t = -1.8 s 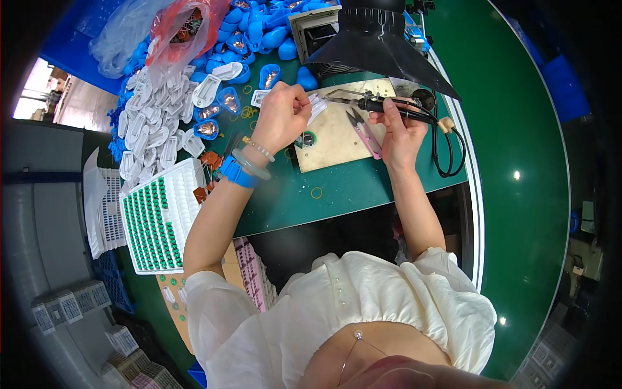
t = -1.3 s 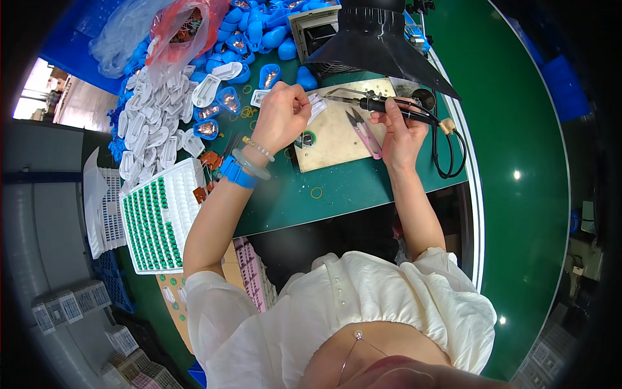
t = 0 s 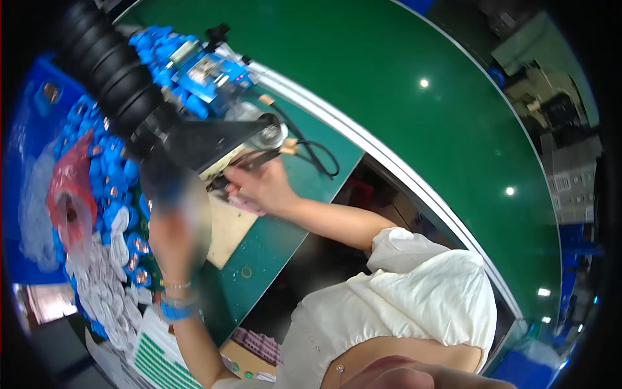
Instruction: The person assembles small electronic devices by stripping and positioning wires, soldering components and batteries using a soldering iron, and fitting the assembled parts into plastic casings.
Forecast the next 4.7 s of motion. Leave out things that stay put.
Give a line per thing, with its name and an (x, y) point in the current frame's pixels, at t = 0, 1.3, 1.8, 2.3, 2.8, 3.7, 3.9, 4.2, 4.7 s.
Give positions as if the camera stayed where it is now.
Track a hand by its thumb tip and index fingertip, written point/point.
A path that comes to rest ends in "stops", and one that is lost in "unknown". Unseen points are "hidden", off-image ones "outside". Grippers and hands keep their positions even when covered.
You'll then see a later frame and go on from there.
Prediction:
right hand: (227, 170)/(230, 169) (247, 157)/(247, 153) stops

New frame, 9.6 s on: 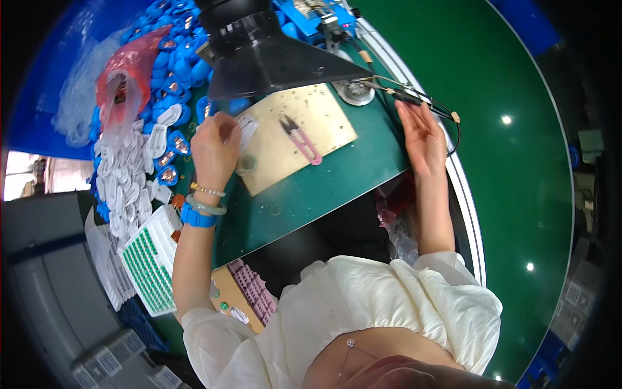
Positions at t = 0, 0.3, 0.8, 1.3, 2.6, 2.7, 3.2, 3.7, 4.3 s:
white plastic casing with wires: (245, 129) (243, 129) (251, 136) (268, 134) (271, 133) (272, 132) (275, 129) stops
pink thread snips: (301, 140) (301, 140) (302, 123) (310, 125) hidden hidden hidden hidden hidden
left hand: (235, 128)/(233, 127) (244, 126)/(234, 119) (251, 143)/(247, 128) (264, 147)/(261, 129) (267, 147)/(271, 130) (268, 145)/(272, 129) (270, 142)/(275, 127) unknown
right hand: (425, 105)/(410, 103) (330, 150)/(337, 135) (311, 128)/(311, 123) (303, 128)/(303, 118) (289, 140)/(288, 122) (290, 139)/(289, 121) (292, 135)/(291, 117) stops

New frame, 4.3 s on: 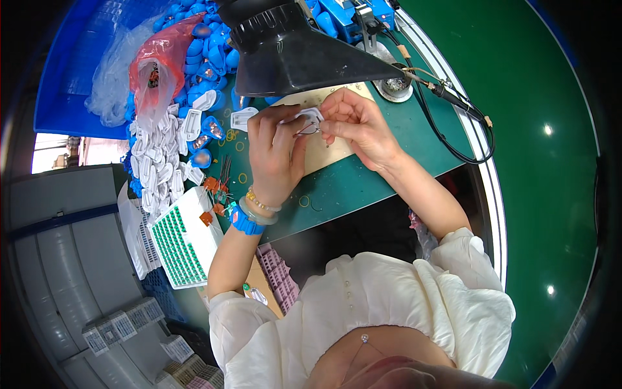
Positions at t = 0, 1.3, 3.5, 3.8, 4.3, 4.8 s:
white plastic casing with wires: (306, 121) (250, 142) (224, 325) (214, 325) (182, 324) (182, 324)
round green circuit board with wires: hidden (282, 160) (232, 336) (230, 337) stops
white plastic casing: hidden hidden hidden (194, 171) (194, 171) (184, 183)
left hand: (301, 135)/(304, 120) (251, 131)/(263, 114) (231, 320)/(227, 319) (210, 321)/(210, 320) (182, 253)/(174, 246) (172, 218)/(170, 211)
right hand: (324, 127)/(323, 112) (330, 121)/(325, 116) (266, 176)/(260, 170) (228, 173)/(242, 173) (188, 162)/(179, 162) (193, 174)/(187, 177)

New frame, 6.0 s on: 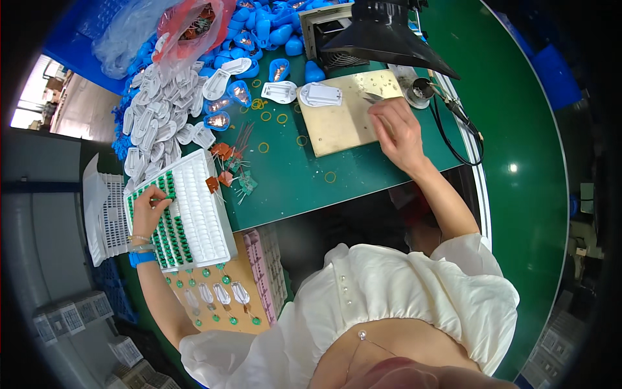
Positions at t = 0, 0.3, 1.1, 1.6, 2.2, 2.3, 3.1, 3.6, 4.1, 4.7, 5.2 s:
round green circuit board: (163, 202) (184, 174) (346, 133) (337, 131) stops
small brown circuit board with red wire: (234, 165) (234, 165) (234, 165) (237, 163) (266, 156) (274, 163) (280, 182) (291, 176) (290, 180) (316, 166) (317, 161)
small brown circuit boards with wires: hidden hidden hidden (233, 152) (273, 141) (283, 138) stops
left hand: (165, 203)/(159, 200) (187, 181)/(181, 176) (329, 152)/(325, 145) (272, 213)/(269, 201) (286, 171)/(270, 157) (280, 173)/(275, 165) (290, 184)/(285, 179) (299, 181)/(295, 178) (293, 181)/(290, 178) (315, 166)/(310, 167) (327, 152)/(322, 149)
right hand: (375, 115)/(373, 109) (345, 101)/(339, 86) (347, 143)/(345, 126) (259, 165)/(256, 157) (289, 137)/(291, 136) (295, 130)/(296, 131) (291, 169)/(290, 167) (302, 172)/(300, 171) (333, 175)/(331, 172) (418, 133)/(415, 128) (472, 112)/(466, 112)

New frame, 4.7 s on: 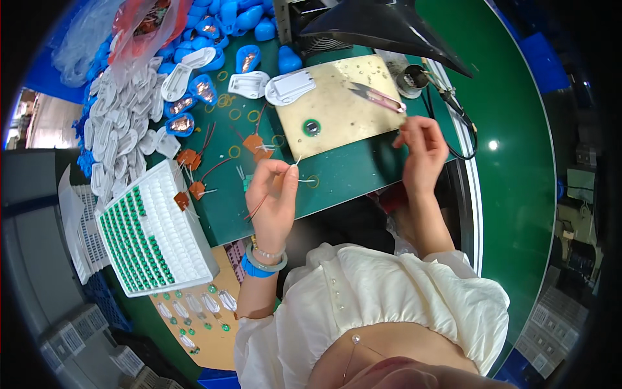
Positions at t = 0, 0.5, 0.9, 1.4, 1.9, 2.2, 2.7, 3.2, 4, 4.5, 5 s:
black soldering iron: (449, 100) (453, 96) (396, 135) (383, 140) (378, 140) (393, 136) (386, 132) (317, 142) (379, 140) (370, 141) (379, 136)
round green circuit board: (311, 127) (311, 127) (309, 129) (310, 129) (311, 129) (311, 130) (308, 130) (306, 132) (301, 135) stops
small brown circuit board with red wire: (293, 173) (293, 167) (293, 162) (295, 162) (296, 161) (298, 160) (294, 156) (289, 152) (287, 168) stops
left hand: (291, 171)/(286, 173) (304, 154)/(299, 151) (304, 155)/(299, 154) unknown
right hand: (407, 126)/(403, 120) (463, 99)/(456, 100) (418, 136)/(416, 130) (395, 139)/(396, 132) (391, 138)/(390, 131) (408, 137)/(404, 130) (399, 133)/(396, 123) (308, 151)/(315, 133) (395, 137)/(390, 128) (384, 135)/(381, 129) (399, 133)/(388, 124)

